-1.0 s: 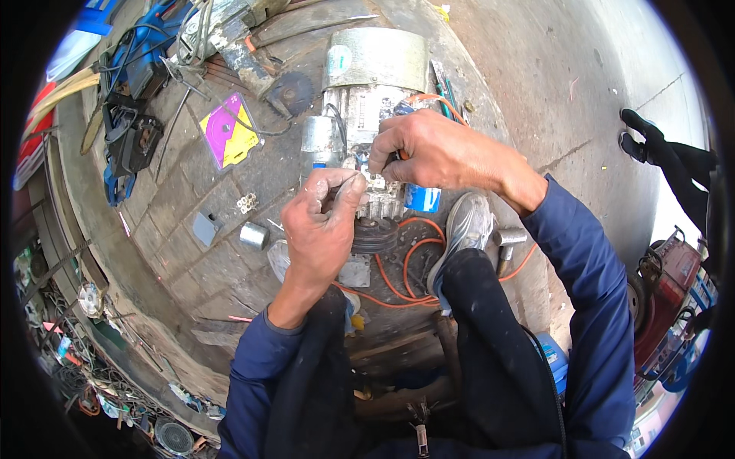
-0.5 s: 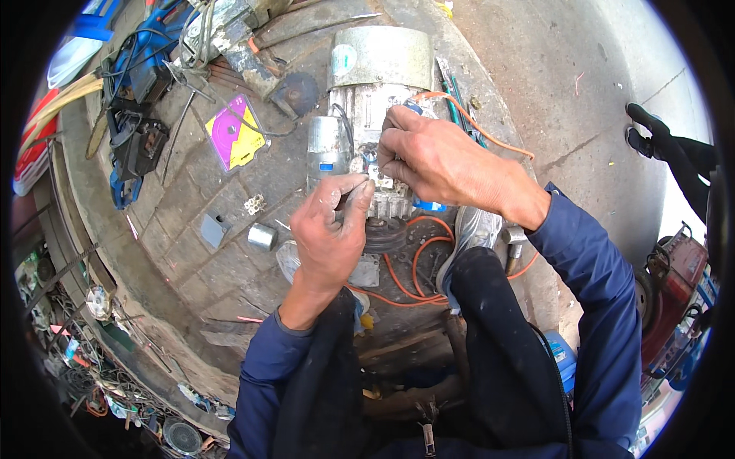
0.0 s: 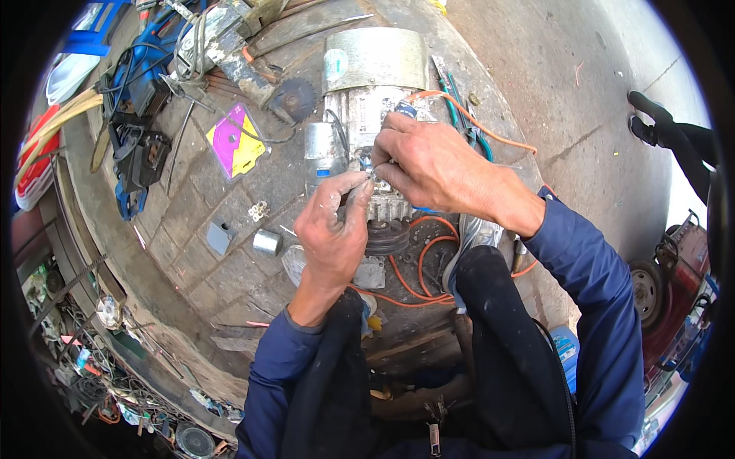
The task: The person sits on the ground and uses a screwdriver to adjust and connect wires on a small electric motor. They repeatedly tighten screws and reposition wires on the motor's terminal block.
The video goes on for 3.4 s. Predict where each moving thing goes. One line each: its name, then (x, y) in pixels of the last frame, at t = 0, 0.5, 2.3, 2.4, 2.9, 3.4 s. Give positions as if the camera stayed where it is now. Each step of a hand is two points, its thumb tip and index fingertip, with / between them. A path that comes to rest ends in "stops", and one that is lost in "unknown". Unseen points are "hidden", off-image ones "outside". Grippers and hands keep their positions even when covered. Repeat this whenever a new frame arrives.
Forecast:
small metal nut: (372, 174) (372, 173) (385, 176) (384, 173) (397, 168) (393, 167)
left hand: (367, 188)/(358, 178) (370, 185)/(363, 181) (373, 184)/(374, 175) (373, 180)/(376, 172) (358, 182)/(352, 168) (357, 185)/(353, 170)
right hand: (385, 170)/(391, 160) (385, 172)/(389, 163) (400, 177)/(400, 170) (395, 173)/(399, 168) (406, 166)/(411, 157) (403, 166)/(405, 156)

